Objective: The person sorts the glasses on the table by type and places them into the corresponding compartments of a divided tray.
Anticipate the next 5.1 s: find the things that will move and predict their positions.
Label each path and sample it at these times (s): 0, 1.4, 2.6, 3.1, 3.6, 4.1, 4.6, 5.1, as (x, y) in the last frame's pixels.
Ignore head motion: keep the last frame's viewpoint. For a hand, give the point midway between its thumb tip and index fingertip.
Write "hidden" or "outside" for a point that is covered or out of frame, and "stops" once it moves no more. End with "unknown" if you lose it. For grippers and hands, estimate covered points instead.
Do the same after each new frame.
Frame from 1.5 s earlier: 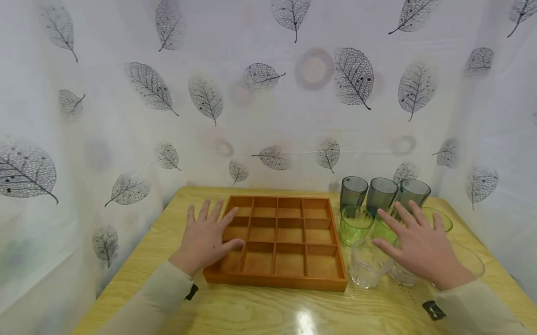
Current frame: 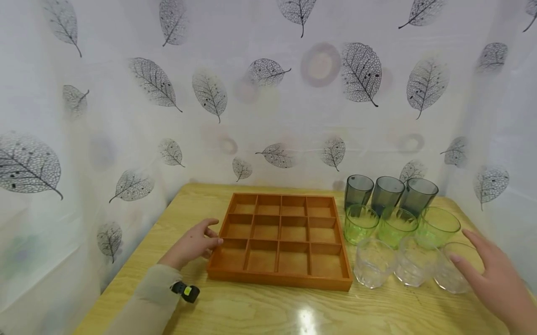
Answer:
clear glass: (457, 268) (459, 267) (460, 267) (462, 264) (480, 244) (458, 216) (396, 190) (340, 184)
right hand: (460, 242) (462, 258) (461, 258) (464, 256) (485, 237) (466, 207) (399, 180) (340, 170)

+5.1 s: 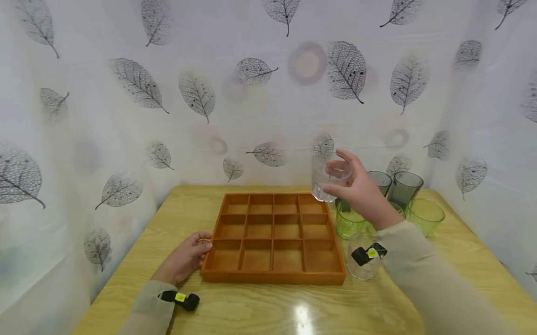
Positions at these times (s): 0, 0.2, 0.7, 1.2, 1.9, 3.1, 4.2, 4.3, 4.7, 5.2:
clear glass: (330, 180) (313, 176) (282, 178) (268, 186) (264, 197) (261, 200) stops
right hand: (329, 167) (312, 167) (280, 169) (269, 179) (264, 192) (263, 196) (281, 176) (286, 174) (307, 172) (347, 182)

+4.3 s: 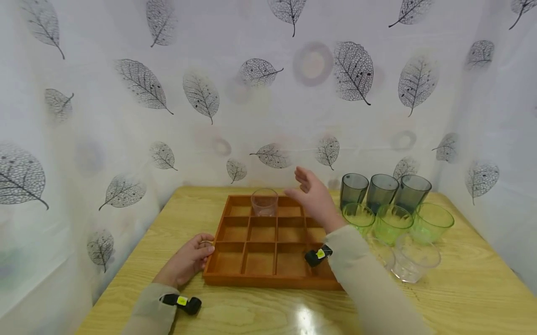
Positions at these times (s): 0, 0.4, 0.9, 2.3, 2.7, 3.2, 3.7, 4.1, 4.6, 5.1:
clear glass: (415, 259) (415, 259) (415, 259) (415, 259) (415, 259) (413, 258) (413, 258) (415, 258) (422, 250) (425, 235)
right hand: (290, 176) (313, 175) (353, 186) (423, 239) (420, 247) (414, 252) (415, 251) (414, 251) (425, 242) (425, 228)

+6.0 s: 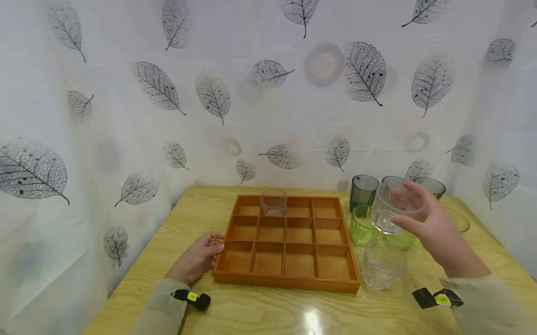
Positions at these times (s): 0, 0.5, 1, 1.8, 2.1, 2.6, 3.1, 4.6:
clear glass: (395, 207) (361, 195) (331, 186) (304, 188) (304, 193) (301, 199) stops
right hand: (399, 198) (362, 185) (333, 175) (306, 177) (306, 183) (303, 192) (301, 198) (301, 196)

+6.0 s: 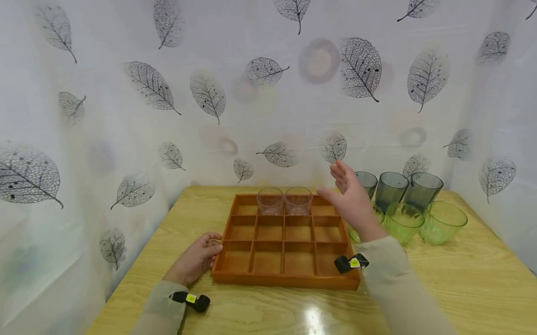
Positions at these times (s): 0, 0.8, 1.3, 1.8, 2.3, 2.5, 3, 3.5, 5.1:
clear glass: (384, 260) (384, 260) (384, 260) (384, 260) (384, 260) (384, 260) (384, 260) (383, 260) (380, 242)
right hand: (328, 173) (362, 194) (383, 215) (386, 234) (382, 240) (383, 241) (384, 250) (383, 254) (382, 231)

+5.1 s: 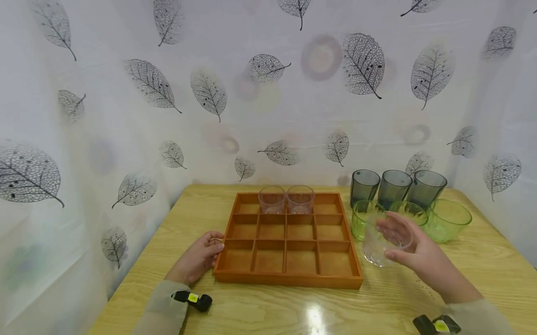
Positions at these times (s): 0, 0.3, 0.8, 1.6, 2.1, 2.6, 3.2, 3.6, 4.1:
clear glass: (384, 241) (381, 236) (371, 220) (345, 190) (334, 188) (328, 191) (327, 197) stops
right hand: (385, 230) (380, 225) (374, 209) (349, 179) (336, 176) (331, 179) (330, 187) stops

